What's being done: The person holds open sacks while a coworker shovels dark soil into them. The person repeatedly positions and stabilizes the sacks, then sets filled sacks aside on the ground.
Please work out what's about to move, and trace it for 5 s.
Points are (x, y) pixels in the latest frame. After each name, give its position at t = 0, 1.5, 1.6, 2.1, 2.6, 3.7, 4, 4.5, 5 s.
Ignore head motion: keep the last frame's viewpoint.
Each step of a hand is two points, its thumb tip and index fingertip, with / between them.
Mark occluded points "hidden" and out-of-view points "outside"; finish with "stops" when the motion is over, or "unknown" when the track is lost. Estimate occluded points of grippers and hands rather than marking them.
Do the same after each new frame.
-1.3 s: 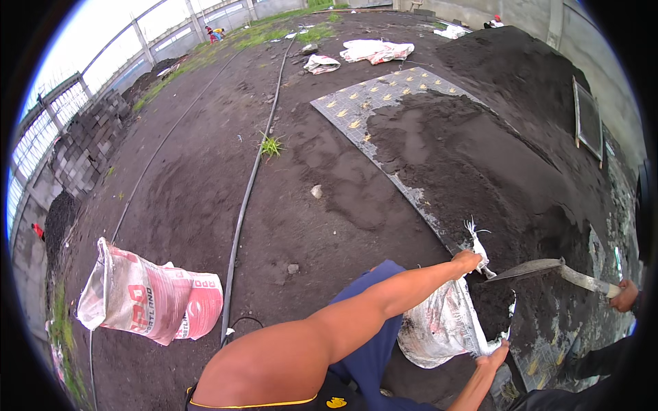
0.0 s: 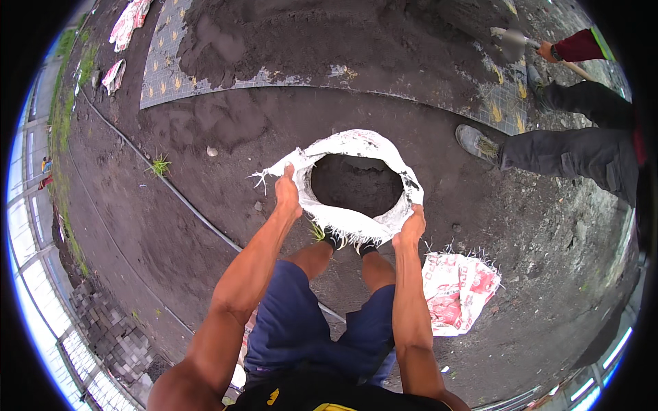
white woven sack with frayed rim: (353, 187) (357, 189) (358, 185) (361, 185) (386, 172) (324, 325) (317, 348) (316, 327) (300, 333)
left hand: (290, 167)/(291, 174) (291, 167)/(302, 171) (294, 164)/(299, 171) (295, 166)/(300, 180) (321, 181)/(317, 190) (298, 391)/(304, 386) (301, 402)/(309, 397) (308, 366)/(319, 363) (309, 370)/(304, 370)
right hand: (413, 205)/(404, 199) (413, 189)/(406, 192) (411, 182)/(409, 189) (406, 180)/(405, 170) (403, 168)/(413, 166) (282, 351)/(289, 341) (267, 375)/(270, 372) (276, 354)/(277, 348) (407, 289)/(410, 286)

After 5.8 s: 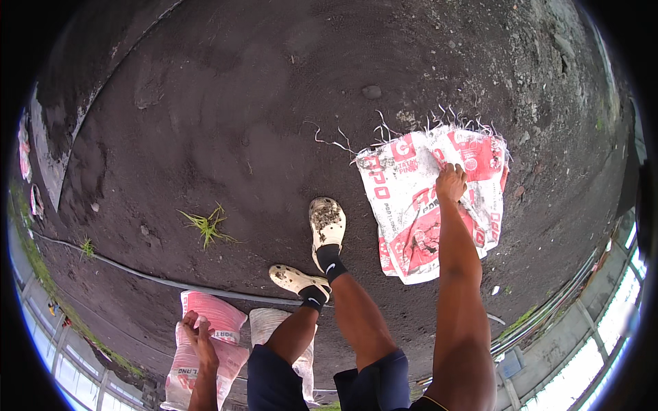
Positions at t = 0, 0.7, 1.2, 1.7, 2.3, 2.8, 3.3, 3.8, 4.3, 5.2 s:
white and red APO Portland cement sack: (432, 202) (454, 282) hidden (71, 346) (38, 312) (85, 281) (61, 341) hidden hidden hidden
left hand: (201, 319)/(193, 313) outside unknown

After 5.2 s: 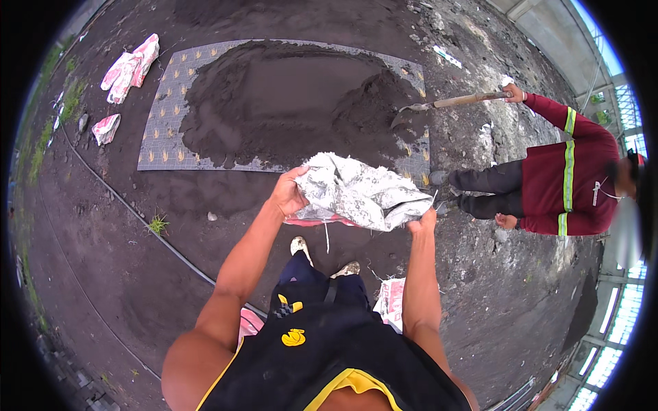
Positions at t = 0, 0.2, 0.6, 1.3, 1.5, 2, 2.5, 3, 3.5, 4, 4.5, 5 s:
white and red APO Portland cement sack: (358, 195) (336, 199) (344, 215) (382, 217) (382, 217) (337, 201) (356, 194) (338, 201) (338, 195) (337, 182) (329, 182) (329, 183)
left hand: (307, 166)/(322, 170) (255, 166)/(274, 165) (272, 202)/(285, 205) (340, 191)/(347, 190) (353, 184)/(358, 185) (334, 154)/(313, 133) (304, 213)/(311, 226) (312, 182)/(303, 188) (315, 190)/(312, 189) (304, 166)/(312, 163) (306, 159)/(313, 162) (308, 148)/(318, 150)
right hand: (424, 197)/(416, 190) (415, 204)/(404, 201) (403, 191)/(388, 189) (430, 211)/(421, 211) (417, 214)/(425, 208) (371, 166)/(364, 164) (392, 189)/(387, 184) (376, 225)/(378, 226) (367, 209)/(367, 206) (368, 196)/(365, 189) (366, 187)/(360, 183) (369, 183)/(363, 179)

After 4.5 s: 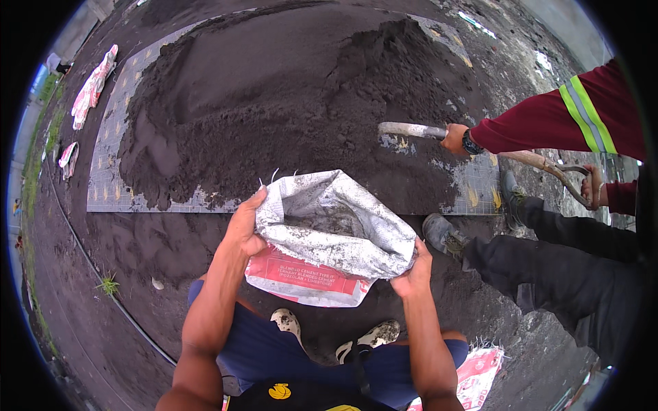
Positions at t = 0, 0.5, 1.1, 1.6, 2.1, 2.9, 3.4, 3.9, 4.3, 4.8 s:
white and red APO Portland cement sack: (327, 236) (330, 234) (324, 238) (327, 239) (331, 253) (334, 244) (333, 239) stops
left hand: (264, 186)/(284, 191) (275, 159)/(297, 162) (258, 156)/(278, 154) (263, 167)/(285, 168) (239, 185)/(265, 181) (265, 165)/(290, 165) (273, 154)/(295, 155) (280, 149)/(303, 151) (275, 152)/(296, 156) (283, 151)/(303, 156)
right hand: (414, 237)/(399, 228) (416, 223)/(403, 215) (413, 218)/(405, 212) (415, 227)/(404, 220) (433, 274)/(414, 265) (424, 241)/(411, 233) (429, 226)/(417, 219) (431, 222)/(421, 217) (425, 223)/(415, 219) (422, 230)/(411, 224)

